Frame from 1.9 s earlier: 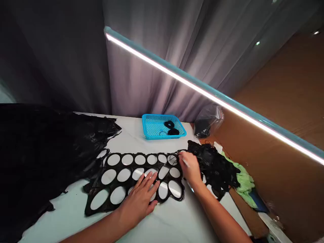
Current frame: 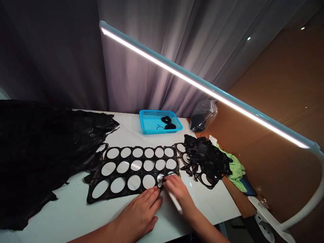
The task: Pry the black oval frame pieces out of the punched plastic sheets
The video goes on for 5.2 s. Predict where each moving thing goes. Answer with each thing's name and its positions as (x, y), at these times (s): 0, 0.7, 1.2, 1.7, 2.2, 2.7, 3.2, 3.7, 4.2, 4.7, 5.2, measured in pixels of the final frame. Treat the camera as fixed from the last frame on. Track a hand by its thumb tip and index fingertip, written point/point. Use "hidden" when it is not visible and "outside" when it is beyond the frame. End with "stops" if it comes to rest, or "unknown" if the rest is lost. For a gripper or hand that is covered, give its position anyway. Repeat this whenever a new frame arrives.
flat metal craft knife: (174, 200) (168, 175) (161, 191) (162, 191) (183, 156) (163, 163) (160, 169) (169, 150) (166, 144) (159, 155) (154, 168)
bunch of thin black oval rings: (166, 178) (158, 182) (155, 180) (156, 179) (177, 149) (153, 161) (152, 165) (160, 149) (156, 150) (153, 152) (150, 153)
left hand: (153, 214)/(164, 199) (140, 209)/(149, 194) (140, 210)/(148, 194) (139, 210)/(148, 194) (138, 212)/(148, 197) (142, 189)/(147, 176) (141, 190)/(148, 176) (140, 191)/(147, 176) (145, 172)/(149, 160) stops
right hand: (168, 184)/(165, 187) (154, 183)/(157, 184) (150, 192)/(153, 197) (151, 191)/(152, 196) (175, 155)/(173, 158) (151, 169)/(155, 171) (151, 171)/(154, 174) (165, 149)/(165, 153) (155, 148)/(159, 151) (149, 158)/(153, 161) (150, 160)/(148, 164)

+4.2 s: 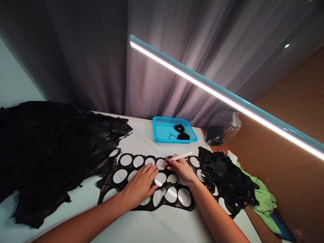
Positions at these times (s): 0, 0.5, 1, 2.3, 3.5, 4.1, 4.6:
flat metal craft knife: (181, 157) (171, 166) (165, 180) (175, 149) (162, 163) (154, 153) (146, 162)
bunch of thin black oval rings: (169, 161) (165, 162) (162, 163) (159, 151) (155, 158) (146, 163) (142, 161)
left hand: (156, 184)/(160, 171) (156, 186)/(160, 172) (156, 186)/(160, 172) (144, 190)/(146, 172) (145, 190)/(147, 173) (137, 188)/(135, 171) (137, 188)/(136, 172)
right hand: (168, 159)/(172, 162) (162, 169)/(165, 173) (161, 171)/(160, 175) (159, 150)/(163, 153) (158, 159)/(159, 162) (142, 159)/(148, 161) (136, 168)/(139, 171)

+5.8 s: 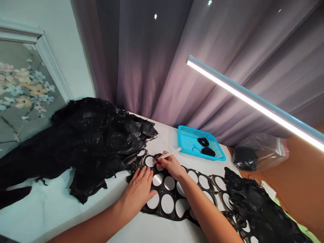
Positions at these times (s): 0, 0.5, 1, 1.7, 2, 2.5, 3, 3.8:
flat metal craft knife: (170, 154) (161, 161) (157, 177) (214, 171) (209, 178) (207, 185) (211, 183) (183, 189)
bunch of thin black oval rings: (160, 159) (152, 161) (151, 161) (190, 170) (189, 181) (188, 185) (193, 180) (172, 181)
left hand: (154, 188)/(154, 173) (151, 190)/(152, 174) (151, 191)/(151, 176) (153, 170)/(151, 171) (177, 182)/(179, 168) (181, 182)/(182, 172) (170, 186)/(175, 184) (160, 214)/(173, 204)
right hand: (157, 157)/(161, 160) (151, 167)/(155, 168) (150, 168)/(151, 173) (197, 168)/(201, 173) (195, 178)/(196, 180) (196, 186)/(198, 189) (200, 182)/(201, 183) (172, 189)/(174, 195)

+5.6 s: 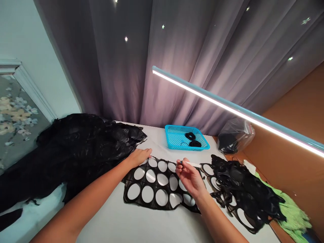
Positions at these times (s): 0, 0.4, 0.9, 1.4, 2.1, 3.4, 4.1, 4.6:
flat metal craft knife: (191, 164) (164, 176) (161, 182) (169, 152) (147, 177) (180, 173) (173, 200) (186, 167)
bunch of thin black oval rings: (181, 165) (158, 176) (159, 172) (160, 152) (140, 175) (168, 179) (163, 191) (189, 159)
left hand: (151, 158)/(151, 152) (144, 195)/(150, 185) (142, 199)/(150, 186) (141, 200)/(149, 186) (136, 203)/(138, 186) (154, 226)/(159, 204) (154, 224)/(159, 206) (152, 224)/(159, 206)
right hand: (182, 162)/(185, 164) (152, 180)/(155, 183) (151, 184)/(152, 188) (160, 153)/(161, 157) (139, 182)/(141, 184) (172, 176)/(175, 176) (162, 201)/(165, 207) (181, 165)/(182, 170)

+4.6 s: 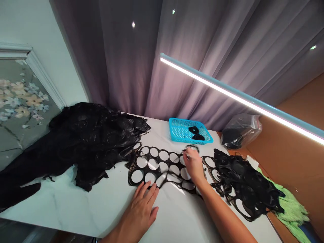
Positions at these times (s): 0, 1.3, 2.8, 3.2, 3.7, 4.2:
flat metal craft knife: (188, 157) (158, 193) (148, 181) (146, 202) (187, 158) (209, 160)
bunch of thin black oval rings: (191, 151) (152, 180) (141, 176) (137, 178) (171, 168) (195, 166)
black punched plastic sheet with oval holes: (164, 169) (166, 174) (165, 175) (166, 175) (162, 170) (168, 163)
left hand: (154, 205)/(161, 190) (143, 205)/(149, 191) (135, 209)/(141, 195) (133, 209)/(141, 196) (146, 184)/(152, 169) (194, 166)/(193, 155)
right hand: (184, 156)/(184, 160) (153, 190)/(153, 196) (139, 186)/(141, 188) (137, 193)/(140, 196) (174, 162)/(180, 164) (202, 161)/(201, 163)

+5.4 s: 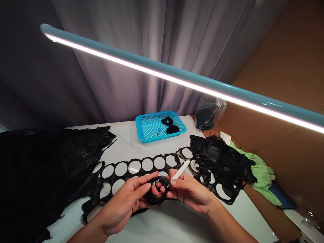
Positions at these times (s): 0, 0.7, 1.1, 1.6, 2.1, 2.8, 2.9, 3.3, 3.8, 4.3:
flat metal craft knife: (179, 172) (177, 179) (177, 180) (176, 181) (179, 184) (191, 175) (201, 184) (184, 213) (188, 198) (187, 210)
bunch of thin black oval rings: (158, 190) (159, 201) (160, 203) (158, 203) (157, 204) (152, 211) (151, 210) (153, 210) (157, 212) (158, 209)
left hand: (153, 184)/(159, 174) (157, 189)/(161, 183) (155, 190)/(160, 184) (152, 198)/(156, 182) (151, 198)/(154, 186) (147, 190)/(150, 185) (148, 190)/(151, 184) (152, 190)/(155, 179) (156, 198)/(161, 183) (161, 195)/(161, 175)
right hand: (172, 183)/(174, 182) (169, 194)/(171, 192) (170, 195)/(172, 193) (168, 197)/(171, 195) (170, 208)/(172, 202) (173, 179)/(172, 181) (175, 173)/(166, 175) (159, 211)/(168, 197) (164, 200)/(171, 195) (161, 202)/(171, 194)

